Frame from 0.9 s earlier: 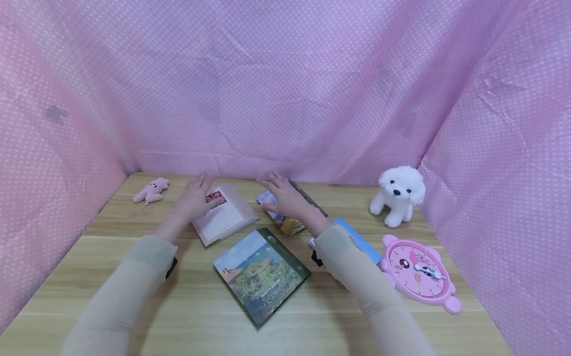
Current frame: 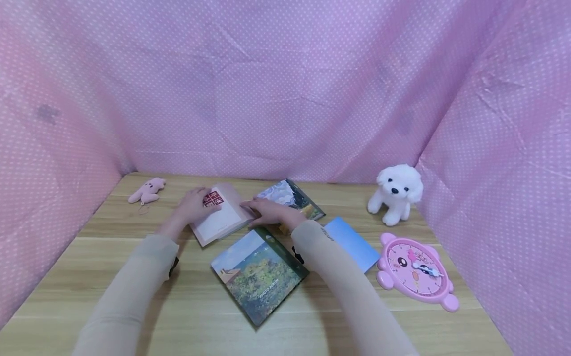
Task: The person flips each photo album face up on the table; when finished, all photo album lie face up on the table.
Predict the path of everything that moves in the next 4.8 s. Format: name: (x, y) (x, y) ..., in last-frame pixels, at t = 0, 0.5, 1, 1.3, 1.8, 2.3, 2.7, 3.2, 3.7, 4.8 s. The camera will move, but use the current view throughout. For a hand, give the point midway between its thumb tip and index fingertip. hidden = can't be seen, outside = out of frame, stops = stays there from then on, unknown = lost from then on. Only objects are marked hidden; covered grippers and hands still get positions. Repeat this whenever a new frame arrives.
pale pink photo album with red characters: (220, 214) (219, 214) (219, 214) (219, 214) (219, 214) (219, 211) (221, 209) (224, 206) (229, 200) (232, 194)
left hand: (210, 197) (210, 198) (209, 198) (209, 197) (209, 197) (208, 194) (209, 190) (212, 185) (213, 179) (210, 172)
right hand: (240, 215) (240, 214) (239, 213) (240, 214) (240, 214) (239, 207) (238, 204) (240, 202) (241, 197) (234, 197)

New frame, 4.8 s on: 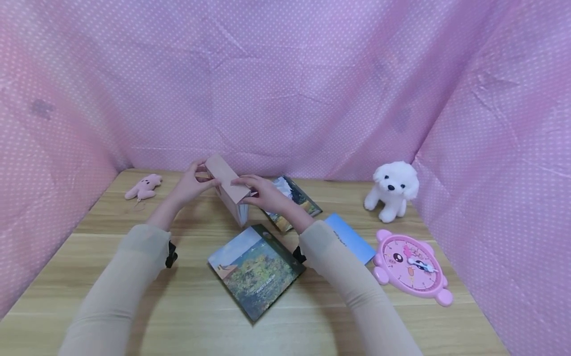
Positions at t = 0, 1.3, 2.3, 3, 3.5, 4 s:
pale pink photo album with red characters: (229, 190) (220, 196) (218, 201) (222, 208) stops
left hand: (207, 169) (198, 174) (190, 185) (194, 196) (193, 197) (191, 199)
right hand: (231, 193) (226, 203) (233, 212) (238, 217) stops

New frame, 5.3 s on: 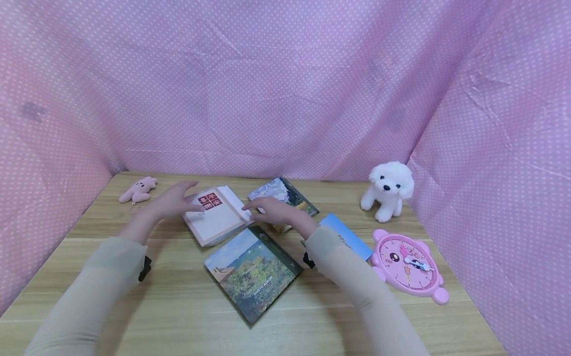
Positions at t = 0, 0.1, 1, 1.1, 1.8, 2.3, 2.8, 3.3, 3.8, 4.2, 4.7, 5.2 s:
left hand: (196, 195) (200, 193) (239, 184) (245, 185) (256, 196) (260, 198) (261, 200) (260, 198) (259, 192) (260, 186) (262, 180) (268, 173)
right hand: (242, 215) (246, 213) (290, 203) (295, 203) (307, 208) (305, 207) (304, 206) (305, 203) (304, 199) (301, 198) (299, 196) (303, 190)

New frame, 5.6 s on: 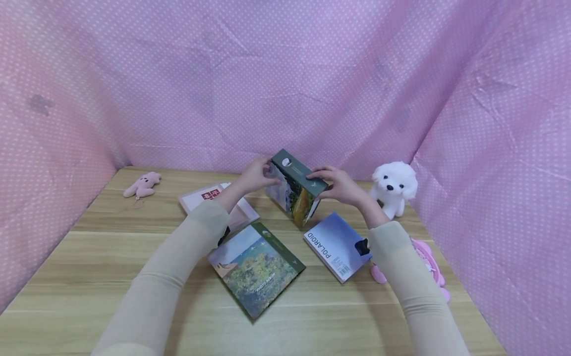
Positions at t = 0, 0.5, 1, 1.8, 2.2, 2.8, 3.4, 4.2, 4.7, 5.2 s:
small dark green photo album with wheat field and cloud painting: (294, 188) (295, 188) (294, 190) (290, 192) (287, 193) (283, 195) (284, 194) (287, 197) (287, 198) (288, 201)
left hand: (275, 169) (272, 169) (271, 172) (272, 168) (270, 170) (265, 174) (266, 176) (263, 181) (262, 183) (262, 191)
right hand: (310, 188) (308, 191) (303, 193) (297, 198) (296, 196) (291, 204) (293, 204) (296, 208) (296, 209) (295, 214)

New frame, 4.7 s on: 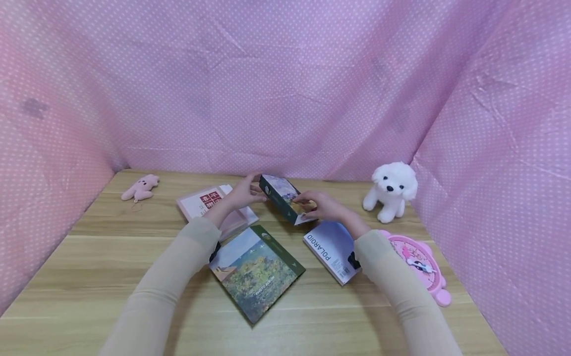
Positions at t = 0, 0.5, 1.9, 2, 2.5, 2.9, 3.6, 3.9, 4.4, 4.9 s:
left hand: (261, 185) (261, 193) (256, 203) (256, 204) (256, 201) (255, 203) (253, 232) (250, 238) stops
right hand: (295, 211) (294, 215) (293, 219) (293, 219) (295, 219) (296, 224) (288, 253) (285, 267) (283, 270) (283, 273)

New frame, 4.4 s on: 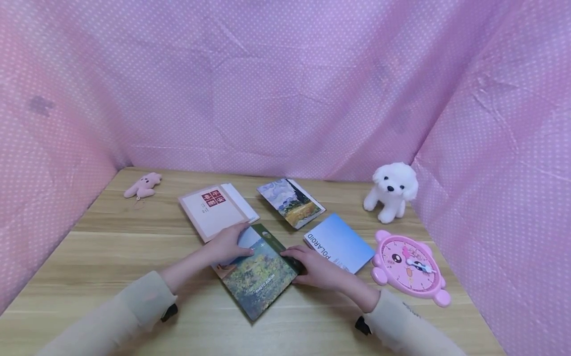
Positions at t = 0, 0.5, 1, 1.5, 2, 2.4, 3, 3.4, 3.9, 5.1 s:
large olive green photo album with coastal garden painting: (255, 271) (254, 271) (253, 272) (261, 263) (270, 253) (279, 241) (285, 235) (285, 239) (282, 240) (272, 239)
left hand: (249, 238) (250, 238) (253, 235) (253, 227) (257, 220) (258, 211) (261, 213) (261, 217) (259, 216) (255, 212)
right hand: (283, 269) (283, 271) (282, 272) (287, 264) (291, 259) (294, 253) (296, 249) (296, 249) (294, 253) (281, 262)

